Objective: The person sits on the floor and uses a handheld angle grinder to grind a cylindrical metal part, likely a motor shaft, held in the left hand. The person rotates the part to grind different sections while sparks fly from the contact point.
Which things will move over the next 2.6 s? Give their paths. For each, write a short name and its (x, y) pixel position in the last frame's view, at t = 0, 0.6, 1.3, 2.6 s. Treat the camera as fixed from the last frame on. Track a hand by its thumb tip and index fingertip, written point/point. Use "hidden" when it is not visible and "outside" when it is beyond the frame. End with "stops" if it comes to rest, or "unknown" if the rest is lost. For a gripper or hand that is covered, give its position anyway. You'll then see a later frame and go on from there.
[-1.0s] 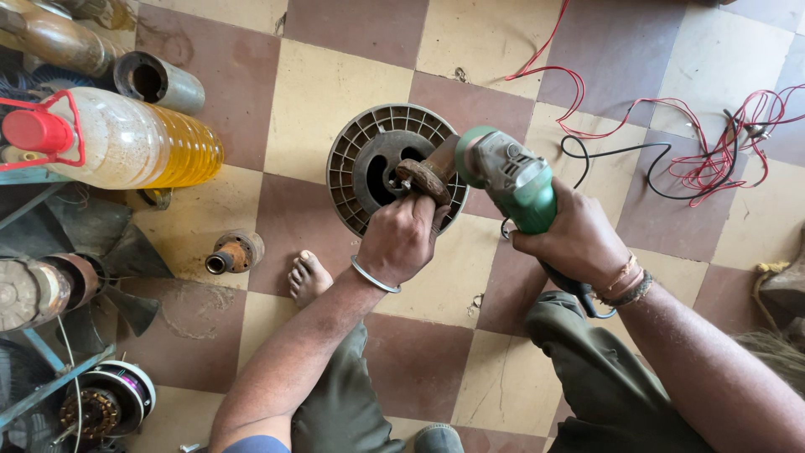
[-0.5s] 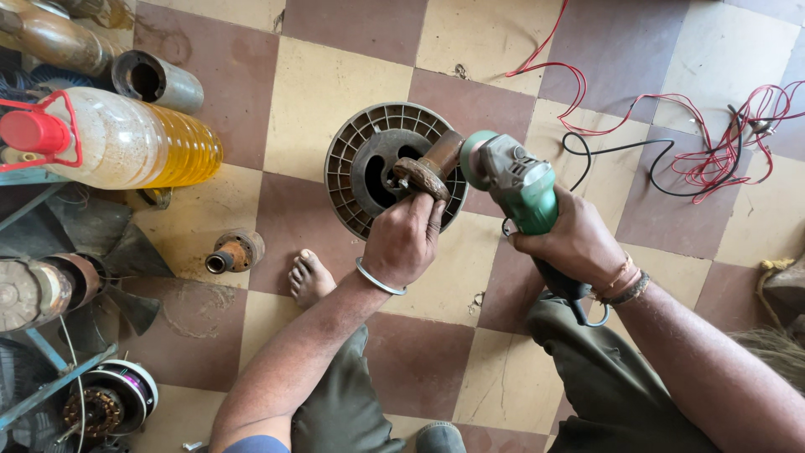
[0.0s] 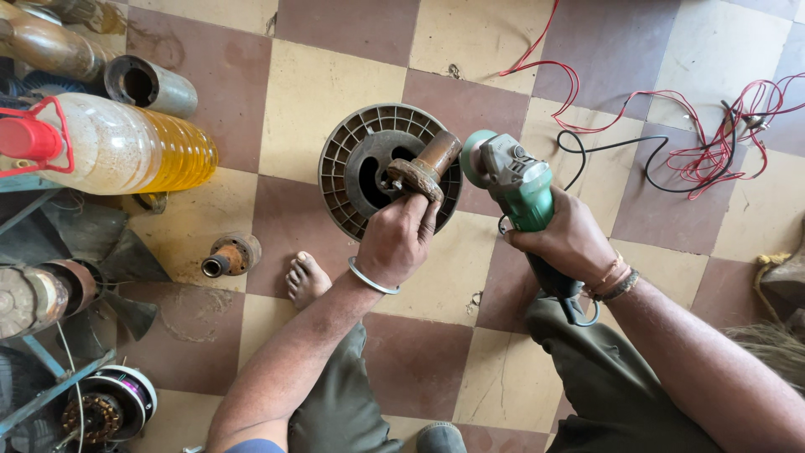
green angle grinder: (518, 187) (539, 183) (529, 182) (513, 195)
left hand: (438, 205)/(427, 204) (450, 206)/(375, 158) (441, 205)/(418, 144) (432, 206)/(414, 159)
right hand: (510, 236)/(526, 205) (526, 234)/(544, 207) (525, 230)/(543, 186) (512, 244)/(528, 198)

